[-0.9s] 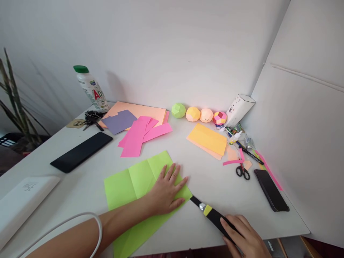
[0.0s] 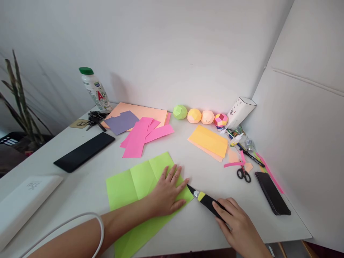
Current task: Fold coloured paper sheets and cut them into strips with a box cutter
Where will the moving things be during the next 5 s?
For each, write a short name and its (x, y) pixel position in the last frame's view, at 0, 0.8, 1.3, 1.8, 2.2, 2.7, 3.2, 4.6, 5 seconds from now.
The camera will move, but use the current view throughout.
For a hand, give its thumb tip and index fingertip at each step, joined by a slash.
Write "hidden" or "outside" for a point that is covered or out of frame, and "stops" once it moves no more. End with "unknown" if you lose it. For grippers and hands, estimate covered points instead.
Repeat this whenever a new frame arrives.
black and yellow box cutter: (207, 202) (206, 199) (202, 191) (200, 185) (197, 180) (190, 170) (186, 164) (190, 164) (193, 163)
left hand: (187, 202)/(191, 179) (183, 188)/(174, 169) (184, 186)/(173, 171) (178, 177)/(173, 170) (179, 179)/(173, 169) (178, 179)/(172, 169) (178, 179)/(172, 169) (158, 168)/(156, 161) (157, 168)/(154, 163)
right hand: (220, 214)/(211, 204) (217, 211)/(209, 201) (214, 201)/(205, 193) (211, 194)/(202, 186) (207, 189)/(199, 181) (199, 179)/(193, 171) (194, 174)/(188, 166) (198, 172)/(193, 165) (201, 170)/(195, 163)

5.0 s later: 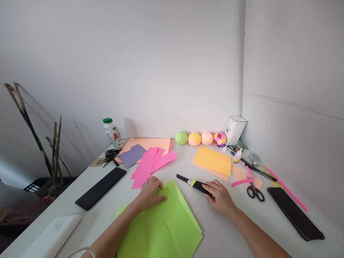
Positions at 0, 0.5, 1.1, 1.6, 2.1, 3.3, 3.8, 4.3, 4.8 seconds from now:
creased green paper sheet: (158, 224) (158, 224) (158, 224) (160, 224) (159, 226) (157, 232) (156, 233) (155, 236) (153, 235)
black and yellow box cutter: (198, 186) (197, 186) (197, 187) (196, 188) (195, 191) (223, 208) (210, 222) (227, 241) (235, 257)
wide green paper strip: (180, 219) (157, 165) (145, 165) stops
left hand: (164, 196)/(161, 191) (144, 166)/(140, 171) (146, 172)/(125, 170) (170, 198)/(171, 196) (170, 196)/(173, 189) (178, 195)/(174, 194) (176, 194)/(174, 193) (185, 206)/(176, 190) (189, 212)/(180, 194)
right hand: (207, 192)/(200, 185) (207, 192)/(201, 186) (206, 193)/(199, 187) (205, 195)/(200, 188) (205, 198)/(198, 192) (237, 223)/(228, 212) (227, 233)/(215, 224) (247, 256)/(233, 244) outside

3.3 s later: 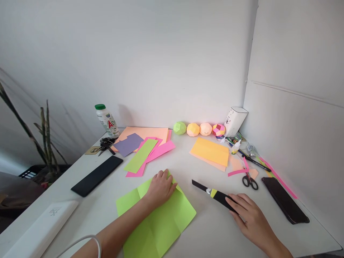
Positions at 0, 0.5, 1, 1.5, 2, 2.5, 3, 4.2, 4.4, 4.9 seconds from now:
black and yellow box cutter: (219, 196) (206, 209) (221, 225) (227, 238) (224, 232) (222, 233) (220, 230) (205, 206) (203, 203) (201, 200)
left hand: (176, 183)/(171, 182) (174, 183)/(171, 181) (182, 193)/(174, 178) (186, 199)/(177, 182) (187, 200)/(179, 182) unknown
right hand: (232, 210)/(223, 200) (222, 218)/(210, 210) (239, 238)/(226, 228) outside/(235, 242) (245, 255)/(232, 238) outside/(233, 242) (240, 252)/(229, 237) (222, 219)/(210, 212) (218, 213)/(207, 207) (215, 211)/(205, 204)

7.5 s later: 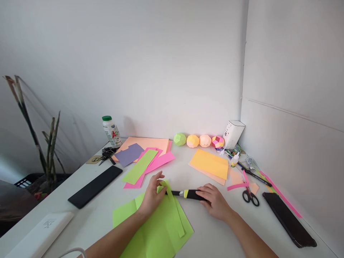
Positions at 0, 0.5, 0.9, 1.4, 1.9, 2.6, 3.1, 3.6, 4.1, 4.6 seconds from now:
creased green paper sheet: (153, 226) (153, 226) (153, 226) (150, 226) (162, 227) (165, 234) (169, 241) (164, 226) (164, 230) (165, 229)
black and yellow box cutter: (191, 194) (198, 188) stops
narrow green paper strip: (175, 207) (183, 222) (187, 223) (234, 179) (238, 182) stops
left hand: (165, 185)/(162, 172) (175, 194)/(174, 194) (176, 195)/(174, 196) (164, 192)/(169, 190) (170, 230)/(181, 205) (179, 232)/(175, 205) (175, 228)/(172, 202) (157, 189)/(162, 181) (170, 198)/(172, 191) (167, 195)/(173, 188)
right hand: (202, 199)/(195, 193) (189, 221)/(183, 209) (188, 227)/(179, 215) (234, 175)/(229, 172) (211, 187)/(207, 186) (192, 211)/(187, 206) (187, 225)/(183, 202) (180, 244)/(175, 221) (178, 228)/(174, 216) (170, 198)/(167, 193)

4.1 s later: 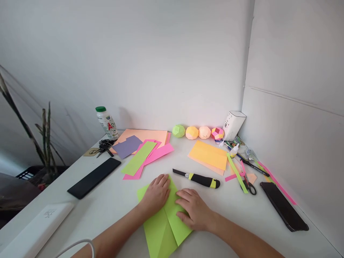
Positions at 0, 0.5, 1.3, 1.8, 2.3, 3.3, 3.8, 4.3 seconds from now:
creased green paper sheet: (164, 216) (165, 216) (163, 215) (163, 216) (164, 216) (161, 208) stops
black and yellow box cutter: (198, 178) (198, 178) (198, 178) (198, 178) (198, 178) (209, 204) (219, 232) (219, 233)
right hand: (177, 215)/(174, 204) (169, 187)/(166, 183) (180, 212)/(180, 209) (199, 257)/(200, 254) (199, 249)/(201, 253) (220, 210)/(211, 201) (234, 243)/(223, 228) (235, 245)/(223, 228)

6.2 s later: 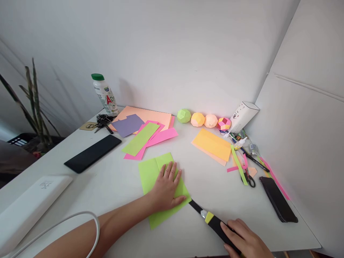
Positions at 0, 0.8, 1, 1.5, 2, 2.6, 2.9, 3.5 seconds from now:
creased green paper sheet: (162, 188) (163, 190) (164, 196) (169, 206) stops
black and yellow box cutter: (215, 224) (202, 194) (204, 200) (208, 208) (201, 194) (194, 177) (191, 174) (193, 176)
left hand: (187, 197)/(182, 171) (187, 196)/(182, 170) (189, 202)/(184, 175) (187, 192)/(179, 170) (185, 191)/(179, 168) (185, 192)/(179, 169) (185, 191)/(179, 169) (176, 176)/(175, 159)
right hand: (227, 240)/(218, 223) (212, 205)/(203, 194) (215, 214)/(206, 201) (220, 223)/(209, 209) (212, 204)/(202, 194) (202, 186)/(195, 177) (199, 183)/(193, 174) (202, 183)/(195, 175)

